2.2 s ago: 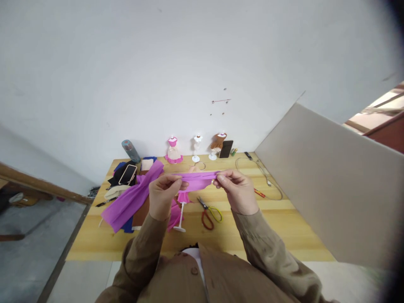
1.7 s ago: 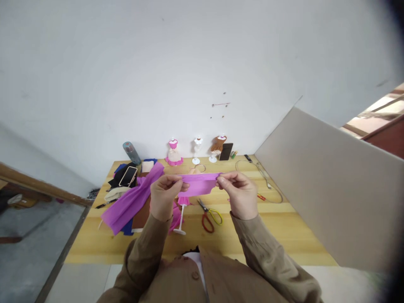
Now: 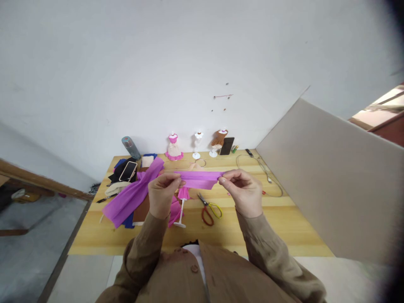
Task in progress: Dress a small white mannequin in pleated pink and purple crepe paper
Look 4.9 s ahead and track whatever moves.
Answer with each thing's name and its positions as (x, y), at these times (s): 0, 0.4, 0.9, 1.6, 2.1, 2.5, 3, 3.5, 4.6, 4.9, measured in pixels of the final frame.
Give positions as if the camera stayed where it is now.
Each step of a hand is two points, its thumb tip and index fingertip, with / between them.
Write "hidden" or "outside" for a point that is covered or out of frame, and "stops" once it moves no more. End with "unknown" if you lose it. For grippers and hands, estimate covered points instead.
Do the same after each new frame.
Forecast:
right hand: (218, 177)/(224, 180) (219, 176)/(217, 171) (219, 172)/(218, 175) (218, 176)/(222, 177) (218, 175)/(214, 175) (215, 177)/(218, 179) (217, 178)/(221, 181) (216, 179)/(219, 182) (215, 177)/(214, 181) (214, 178)/(214, 181)

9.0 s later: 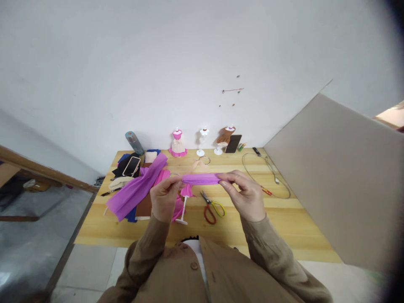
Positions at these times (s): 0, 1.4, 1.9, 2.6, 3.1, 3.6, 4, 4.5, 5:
left hand: (181, 182)/(180, 179) (180, 187)/(177, 186) (181, 188)/(179, 189) (179, 185)/(180, 183) (178, 183)/(182, 183) (182, 185)/(179, 183) (180, 186)/(179, 185) (178, 186)/(179, 181) (178, 185)/(179, 181)
right hand: (221, 180)/(216, 178) (223, 184)/(224, 187) (223, 186)/(225, 188) (223, 185)/(222, 186) (223, 181)/(217, 181) (221, 182)/(221, 184) (221, 184)/(224, 187) (221, 183)/(216, 178) (221, 182)/(220, 186)

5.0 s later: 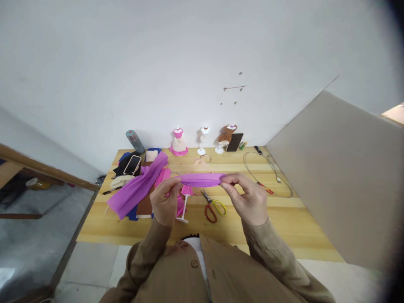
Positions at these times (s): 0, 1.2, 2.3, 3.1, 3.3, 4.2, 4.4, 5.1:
left hand: (180, 184)/(180, 180) (180, 184)/(183, 179) (180, 186)/(179, 183) (179, 186)/(181, 180) (180, 186)/(182, 182) (180, 188)/(173, 182) (179, 189)/(174, 189) (179, 187)/(181, 179)
right hand: (223, 182)/(222, 185) (225, 182)/(221, 179) (223, 183)/(222, 183) (224, 182)/(219, 177) (224, 181)/(219, 182) (226, 184)/(223, 182) (226, 184)/(220, 184) (224, 183)/(217, 179)

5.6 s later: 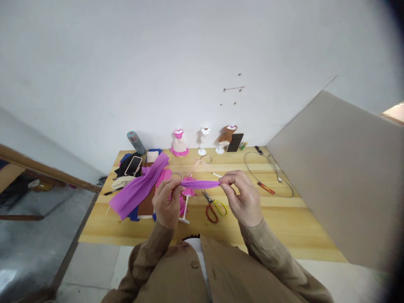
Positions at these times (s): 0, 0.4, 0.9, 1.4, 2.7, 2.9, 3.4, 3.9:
small pleated purple crepe paper: (200, 184) (202, 187) (202, 191) (199, 191) (195, 184) (196, 185) (195, 189) (198, 194)
left hand: (178, 186)/(181, 181) (181, 189)/(184, 191) (186, 204)/(186, 187) (193, 211)/(190, 208) (193, 191)/(193, 197) (194, 192)/(196, 196) (195, 195)/(194, 201) (195, 197)/(197, 206)
right hand: (223, 182)/(220, 184) (224, 183)/(221, 187) (215, 180)/(214, 175) (203, 175)/(202, 171) (187, 191)/(186, 191) (190, 188)/(191, 188) (196, 178)/(196, 180) unknown

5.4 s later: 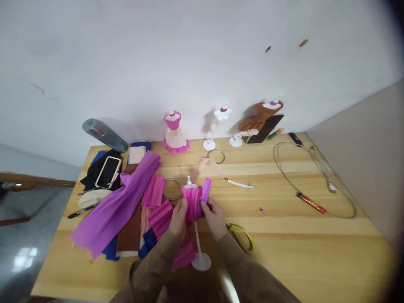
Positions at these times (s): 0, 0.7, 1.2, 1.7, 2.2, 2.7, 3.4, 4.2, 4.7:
small pleated purple crepe paper: (205, 196) (211, 193) (202, 218) (196, 254) (176, 276) (179, 273) (179, 266) (202, 255) (196, 265)
small white mannequin in pleated pink paper: (193, 205) (193, 204) (187, 209) (191, 229) (181, 227) (186, 243) (190, 251) (188, 227) (197, 228)
left hand: (187, 197)/(192, 196) (191, 201)/(195, 199) (184, 207)/(193, 206) (191, 246)/(193, 222) (186, 237)/(181, 221) (188, 245)/(190, 244) (190, 251)/(191, 231) (190, 234)/(193, 223) (198, 251)/(203, 246)
right hand: (200, 200)/(198, 203) (208, 195)/(206, 198) (200, 217)/(198, 213) (198, 237)/(194, 228) (190, 257)/(186, 252) (191, 246)/(191, 243) (189, 237)/(196, 244) (202, 231)/(209, 231) (199, 225)/(205, 227)

